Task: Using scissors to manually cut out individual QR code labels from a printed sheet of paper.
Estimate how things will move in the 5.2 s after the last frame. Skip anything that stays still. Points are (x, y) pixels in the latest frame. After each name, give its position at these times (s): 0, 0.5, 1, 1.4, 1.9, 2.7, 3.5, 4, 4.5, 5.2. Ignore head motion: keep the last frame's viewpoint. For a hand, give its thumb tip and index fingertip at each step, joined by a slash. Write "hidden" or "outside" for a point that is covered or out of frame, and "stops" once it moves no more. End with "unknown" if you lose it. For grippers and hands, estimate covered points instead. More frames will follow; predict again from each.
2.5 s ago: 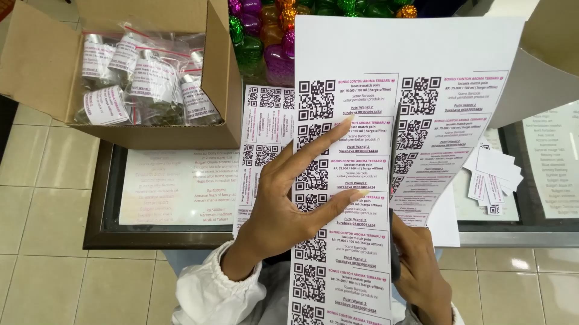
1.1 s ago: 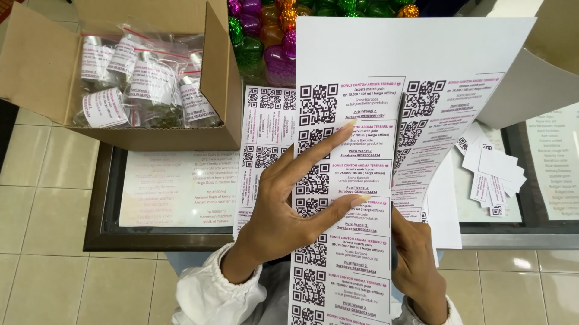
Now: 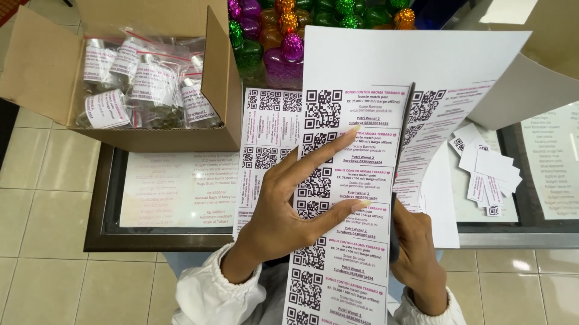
black-handled scissors: (395, 181) (396, 175) (402, 156) (403, 147) (404, 140) (409, 132) (404, 127) (511, 145) (526, 220) (546, 272)
wide strip of QR labels: (346, 191) (347, 191) (347, 190) (346, 191) (345, 191) (348, 195) (333, 180) (320, 148) (327, 181) (320, 180)
wide strip of QR labels: (434, 135) (435, 130) (438, 115) (437, 110) (433, 96) (434, 77) (386, 183) (386, 183) (386, 183) (382, 197)
narrow strip of QR labels: hidden hidden hidden hidden (414, 155) (414, 155) (414, 155) (414, 155) (414, 155) (431, 187)
left hand: (360, 206)/(349, 135) (362, 208)/(350, 137) (362, 208)/(349, 137) (360, 208)/(348, 137) (360, 208)/(348, 137) (361, 211)/(354, 142) (350, 190)/(330, 123) (335, 178)/(321, 152) (346, 208)/(322, 152) (389, 271)/(414, 266)
right hand: (370, 226)/(367, 195) (374, 217)/(368, 191) (371, 208)/(371, 174) (381, 219)/(369, 172) (382, 213)/(373, 160) (385, 209)/(376, 153) (391, 200)/(378, 171) (444, 180)/(439, 177) (469, 246)/(476, 244) (451, 254)/(479, 269)

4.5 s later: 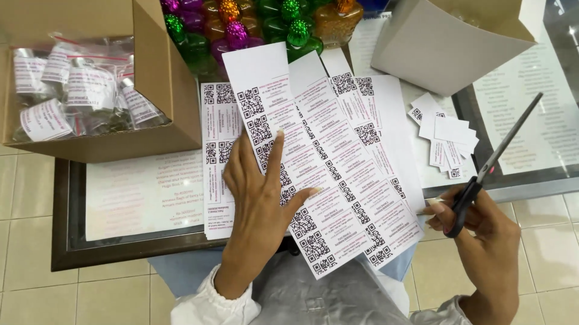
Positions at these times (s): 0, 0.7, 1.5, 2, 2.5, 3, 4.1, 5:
black-handled scissors: (482, 173) (506, 221) (568, 263) (557, 252) (550, 213) (425, 234) (371, 238) (369, 235)
wide strip of QR labels: (294, 162) (284, 161) (289, 152) stops
narrow strip of QR labels: (368, 137) (383, 151) (451, 184) (381, 217) (310, 201) (292, 166) (322, 211) (317, 218)
left hand: (315, 186)/(282, 133) (363, 241)/(384, 232) (442, 256)/(434, 188) (380, 244)/(341, 141) (357, 211)/(336, 173) (329, 168)/(301, 144) (364, 211)/(333, 182) (367, 216)/(337, 193)
right hand: (434, 207)/(441, 204) (421, 217)/(447, 227) (512, 257)/(541, 249) (469, 255)/(502, 246) (475, 217)/(481, 207) (394, 281)/(367, 260) (379, 316)/(343, 292) (359, 302)/(349, 287)

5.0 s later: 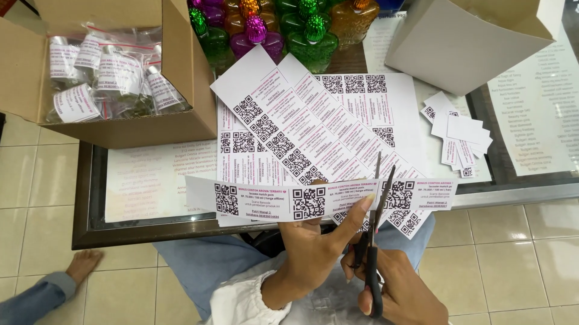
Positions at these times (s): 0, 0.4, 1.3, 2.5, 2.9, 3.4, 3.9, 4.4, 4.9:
black-handled scissors: (373, 227) (372, 228) (370, 225) (372, 222) (371, 221) (370, 219) (367, 216) (364, 214) (392, 214)
narrow strip of QR labels: (322, 200) (321, 200) (319, 201) (318, 200) (318, 197) (319, 195) (287, 189) (285, 186) (282, 186)
single QR code label: hidden hidden hidden hidden hidden hidden (395, 174) (384, 168) (384, 168)
left hand: (371, 204)/(342, 182) (370, 205)/(334, 175) (368, 207)/(324, 172) (368, 204)/(331, 174) (366, 200)/(328, 170) (364, 198)/(321, 161) (361, 192)/(334, 168) (359, 189)/(333, 165) (355, 190)/(322, 157)
right hand: (361, 291)/(352, 278) (363, 294)/(353, 277) (365, 294)/(357, 276) (357, 275)/(358, 273) (361, 271)/(359, 272) (352, 265)/(358, 269) (343, 270)/(354, 267) (343, 268)/(354, 266) (379, 260)/(363, 250)

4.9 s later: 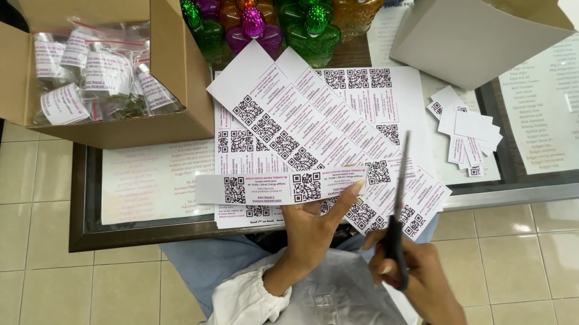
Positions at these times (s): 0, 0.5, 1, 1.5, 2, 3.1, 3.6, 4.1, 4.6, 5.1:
black-handled scissors: (396, 215) (466, 138) (416, 134) (420, 134) (407, 131) outside (544, 190) (487, 191) (433, 221) (379, 237)
narrow strip of QR labels: (282, 188) (281, 179) (285, 175) (292, 170) (322, 138) (311, 143) (316, 158) (284, 174) (291, 156) (311, 157)
single QR code label: (387, 170) (401, 171) (398, 169) (396, 170) (393, 171) (501, 153) (493, 160) stops
left hand: (359, 192)/(324, 158) (365, 186)/(341, 153) (365, 185)/(344, 157) (370, 186)/(365, 169) (377, 192)/(370, 178) (375, 196)/(273, 141) (346, 190)/(336, 148) (308, 180)/(301, 154) (317, 167)/(292, 144) (320, 168)/(293, 146)
right hand: (383, 264)/(366, 251) (414, 178)/(424, 168) (402, 173)/(423, 169) (431, 171)/(428, 150) (426, 169)/(421, 154) (529, 148)/(540, 159) (486, 227)/(477, 208) (458, 243)/(424, 215) (419, 274)/(380, 239) (356, 263)/(340, 240)

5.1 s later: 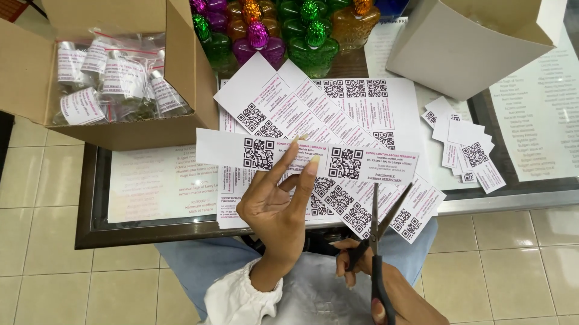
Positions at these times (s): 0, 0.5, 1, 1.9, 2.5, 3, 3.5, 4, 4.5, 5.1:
black-handled scissors: (375, 242) (355, 229) (359, 223) (359, 224) (360, 221) (361, 220) (361, 218) (360, 216) (358, 213) (402, 216)
narrow strip of QR labels: (306, 158) (331, 178) (333, 185) (328, 189) (328, 188) (331, 187) (331, 186) (330, 183) (295, 180) (270, 166)
single QR code label: hidden hidden hidden hidden hidden hidden hidden hidden (389, 165) (378, 171)
left hand: (314, 168)/(289, 147) (347, 193)/(322, 169) (350, 194)/(323, 178) (349, 200)/(326, 183) (351, 199)/(327, 183) (354, 197)/(328, 179) (353, 197)/(329, 179) (352, 195)/(327, 176) (353, 191)/(327, 171) (313, 177)/(298, 158)
right hand: (352, 267)/(336, 245) (353, 283)/(339, 271) (351, 281)/(333, 248) (348, 286)/(342, 264) (350, 284)/(343, 268) (350, 280)/(345, 269) (349, 275)/(346, 264) (349, 270)/(343, 259) (346, 265)/(339, 252) (391, 267)/(361, 246)

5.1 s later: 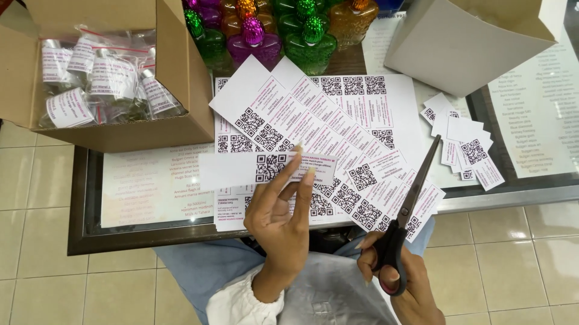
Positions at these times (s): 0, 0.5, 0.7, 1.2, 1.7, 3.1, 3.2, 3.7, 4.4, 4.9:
black-handled scissors: (404, 217) (417, 218) (429, 217) (472, 224) (500, 231) (360, 243) (356, 237) (361, 232) stops
narrow strip of QR labels: (269, 169) (295, 167) (327, 201) (341, 232) (354, 193) (328, 172) (338, 180) (347, 193) stops
left hand: (313, 179)/(297, 160) (304, 185)/(305, 179) (329, 220)/(334, 213) (332, 250)/(347, 245) (311, 205)/(303, 178) (330, 187)/(315, 165) (342, 193)/(328, 171) (351, 207)/(335, 183) (351, 211)/(340, 189) (353, 209)/(341, 187)
right hand: (394, 269)/(362, 247) (401, 267)/(374, 243) (384, 256)/(384, 243) (393, 227)/(405, 216) (408, 207)/(423, 203) (362, 302)/(328, 249) (354, 298)/(334, 273) (355, 290)/(340, 266) (354, 287)/(342, 266) (358, 289)/(341, 261)

